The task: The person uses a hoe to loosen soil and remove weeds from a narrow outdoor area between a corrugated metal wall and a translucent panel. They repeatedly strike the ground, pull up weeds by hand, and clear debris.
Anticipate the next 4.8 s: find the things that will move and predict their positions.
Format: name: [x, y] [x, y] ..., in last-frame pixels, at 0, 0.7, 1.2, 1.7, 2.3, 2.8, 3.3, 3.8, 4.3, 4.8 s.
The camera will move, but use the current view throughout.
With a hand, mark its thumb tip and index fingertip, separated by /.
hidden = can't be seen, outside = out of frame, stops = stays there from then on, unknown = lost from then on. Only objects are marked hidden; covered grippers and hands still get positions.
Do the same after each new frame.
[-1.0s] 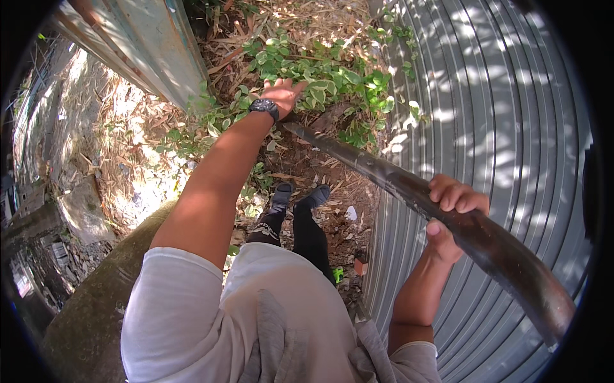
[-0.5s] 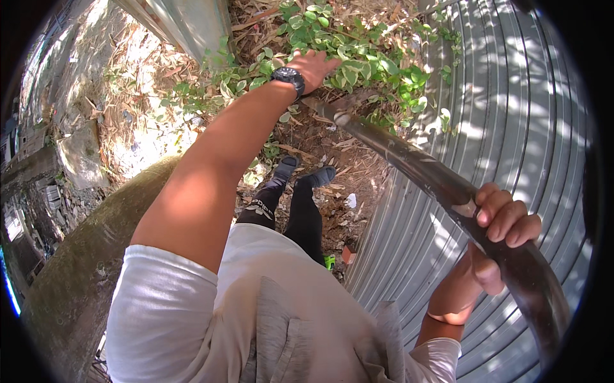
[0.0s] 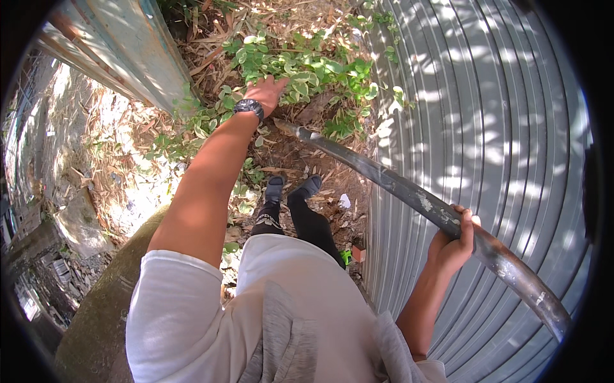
long metal digging bar (hoe): [422, 201] [400, 267] [394, 301] [414, 298] [447, 219] [427, 205] [451, 257] [378, 256] [392, 277] hidden
right hand: [468, 216]/[470, 215] [428, 303]/[436, 292] outside unknown

